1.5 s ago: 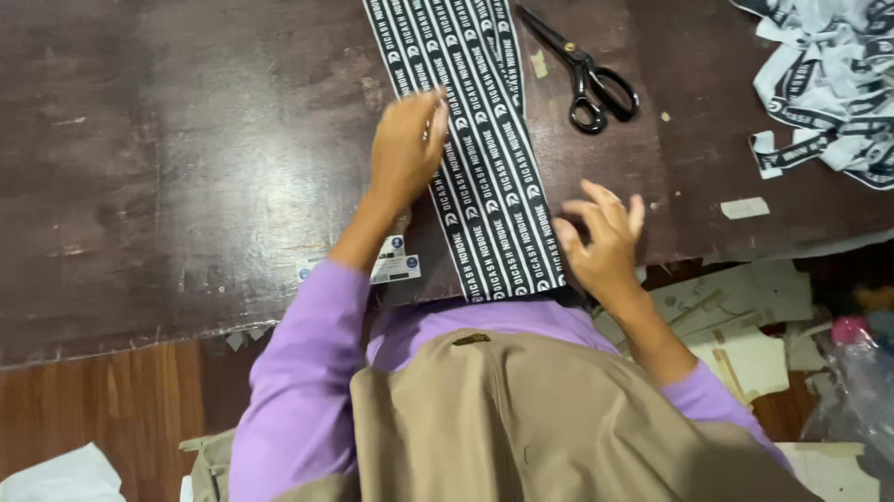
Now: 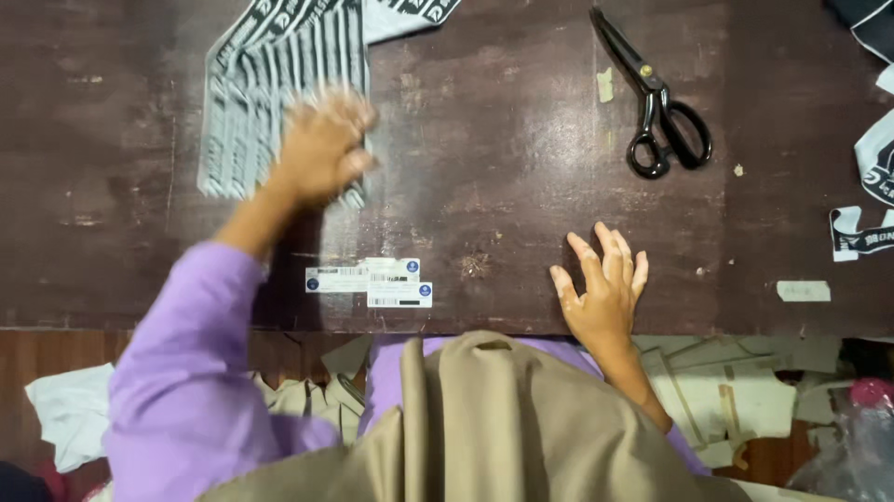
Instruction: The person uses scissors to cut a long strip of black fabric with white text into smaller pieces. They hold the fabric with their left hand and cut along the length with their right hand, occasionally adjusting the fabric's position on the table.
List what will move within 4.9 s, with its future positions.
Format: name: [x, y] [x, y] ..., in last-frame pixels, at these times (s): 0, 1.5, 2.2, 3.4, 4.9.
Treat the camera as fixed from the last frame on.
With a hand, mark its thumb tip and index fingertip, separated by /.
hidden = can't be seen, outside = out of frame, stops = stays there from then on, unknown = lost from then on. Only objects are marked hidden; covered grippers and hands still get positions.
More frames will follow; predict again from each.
black fabric with white text: [286, 91] hidden [470, 116] [471, 132] [471, 133]
black scissors: [652, 95] [652, 95] [663, 101] [586, 266] [561, 260]
right hand: [555, 266]/[571, 237] [571, 263]/[579, 244] [647, 144]/[686, 118] [604, 318]/[591, 324] [565, 304]/[569, 319]

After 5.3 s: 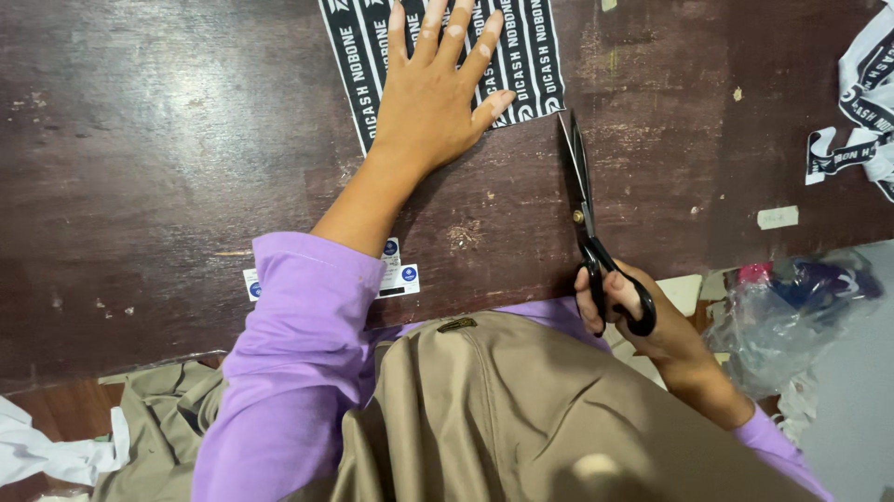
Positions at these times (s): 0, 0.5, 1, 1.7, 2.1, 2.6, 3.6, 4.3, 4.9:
black fabric with white text: [444, 64] [443, 64] [442, 65] [443, 58] [442, 57] [440, 47] [441, 5] outside outside
black scissors: [587, 230] [577, 228] [573, 226] [570, 221] [569, 219] [574, 222] [577, 215] stops
left hand: [515, 94]/[499, 17] [514, 93]/[499, 17] [514, 93]/[498, 16] [514, 90]/[498, 12] [515, 91]/[498, 11] [519, 101]/[498, 10] [527, 109]/[504, 6] [524, 102]/[508, 6] [528, 115]/[510, 14]
right hand: [605, 278]/[579, 287] [586, 274]/[575, 284] [578, 272]/[576, 285] [581, 267]/[573, 280] [579, 263]/[572, 277] [586, 264]/[568, 280] [571, 258]/[568, 278] [579, 262]/[572, 280] [579, 256]/[571, 276]

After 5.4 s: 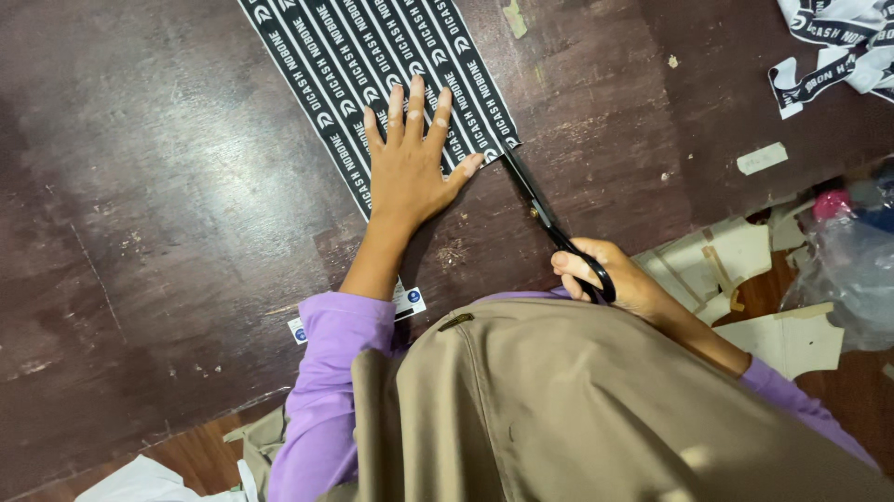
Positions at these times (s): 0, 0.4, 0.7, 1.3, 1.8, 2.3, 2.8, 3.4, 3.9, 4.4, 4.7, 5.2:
black fabric with white text: [387, 86] [386, 87] [386, 89] [384, 86] [382, 85] [380, 82] [380, 80] [378, 79] [376, 78] [374, 73] [373, 69] [369, 61]
black scissors: [548, 223] [549, 224] [547, 222] [542, 213] [537, 207] [535, 202] [529, 193] [526, 184] [518, 175] [513, 163] [509, 156] [503, 140]
right hand: [553, 259]/[569, 275] [552, 264]/[580, 280] [550, 258]/[576, 278] [545, 251]/[573, 270] [539, 243]/[564, 263] [534, 238]/[556, 251] [528, 229]/[550, 241] [527, 217]/[536, 234] [523, 207]/[530, 227] [514, 197]/[522, 214] [509, 185]/[518, 205] [504, 174]/[513, 195]

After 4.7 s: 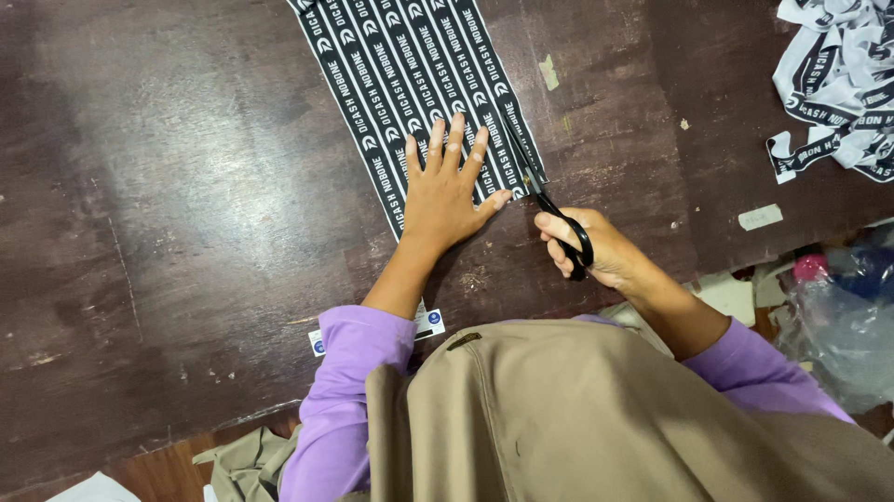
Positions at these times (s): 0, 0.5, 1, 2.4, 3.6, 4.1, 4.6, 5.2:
black fabric with white text: [422, 102] [419, 94] [417, 90] [410, 83] [407, 75] stops
black scissors: [538, 191] [534, 177] [531, 169] [519, 145] [511, 125] [506, 115] [504, 106] [500, 96]
right hand: [537, 217]/[542, 237] [533, 207]/[538, 228] [531, 198]/[537, 219] [522, 168]/[526, 194] [508, 145]/[517, 171] [502, 135]/[512, 162] [501, 125]/[509, 155] [498, 111]/[506, 145]

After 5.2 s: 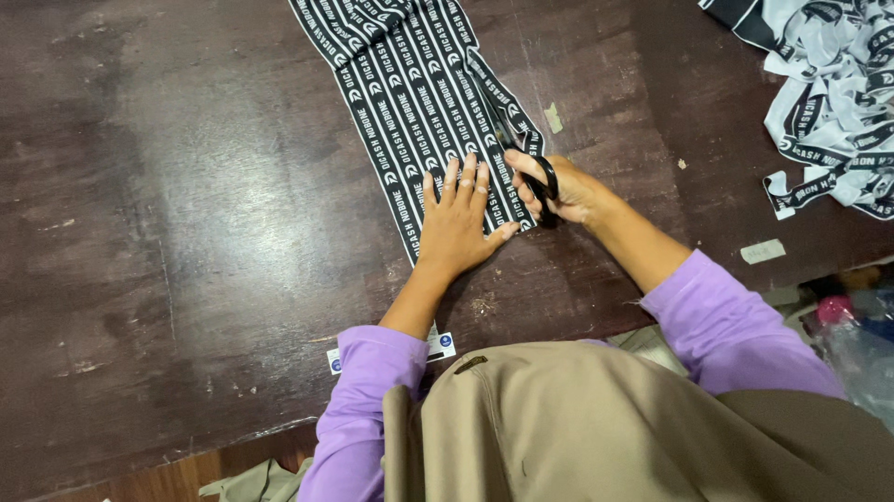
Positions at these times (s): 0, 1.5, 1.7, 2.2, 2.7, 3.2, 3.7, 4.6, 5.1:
black fabric with white text: [426, 119] [462, 180] [460, 185] [461, 189] [465, 191] [463, 183] [455, 209] stops
black scissors: [510, 141] [600, 234] [626, 264] [603, 248] [664, 308] [691, 252] [588, 254] [559, 247] [551, 241]
left hand: [519, 228]/[486, 165] [500, 196]/[476, 151] [498, 197]/[474, 154] [497, 196]/[473, 153] [513, 201]/[486, 154] [632, 292]/[632, 251] [519, 266]/[503, 216] [490, 186]/[468, 148] [490, 186]/[468, 148]
right hand: [507, 153]/[515, 183] [603, 265]/[606, 282] [627, 299]/[634, 316] [604, 278]/[607, 296] [661, 344]/[679, 363] [674, 295]/[675, 305] [592, 283]/[595, 303] [565, 283]/[581, 294] [555, 274]/[570, 288]

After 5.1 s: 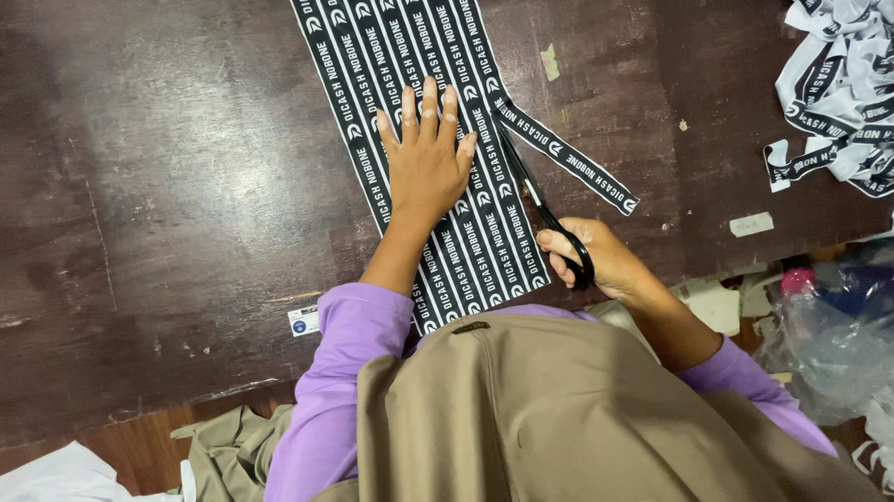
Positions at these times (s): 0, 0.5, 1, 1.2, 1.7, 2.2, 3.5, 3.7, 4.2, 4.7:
black scissors: [536, 199] [535, 196] [530, 194] [531, 193] [528, 187] [524, 181] [514, 164] [513, 163] [511, 158] [508, 152]
right hand: [538, 235]/[553, 251] [539, 232]/[546, 248] [532, 231]/[549, 247] [536, 224]/[539, 242] [531, 219]/[537, 237] [526, 213]/[536, 231] [517, 191]/[524, 215] [514, 194]/[525, 213] [510, 186]/[519, 208] [507, 180]/[518, 201]

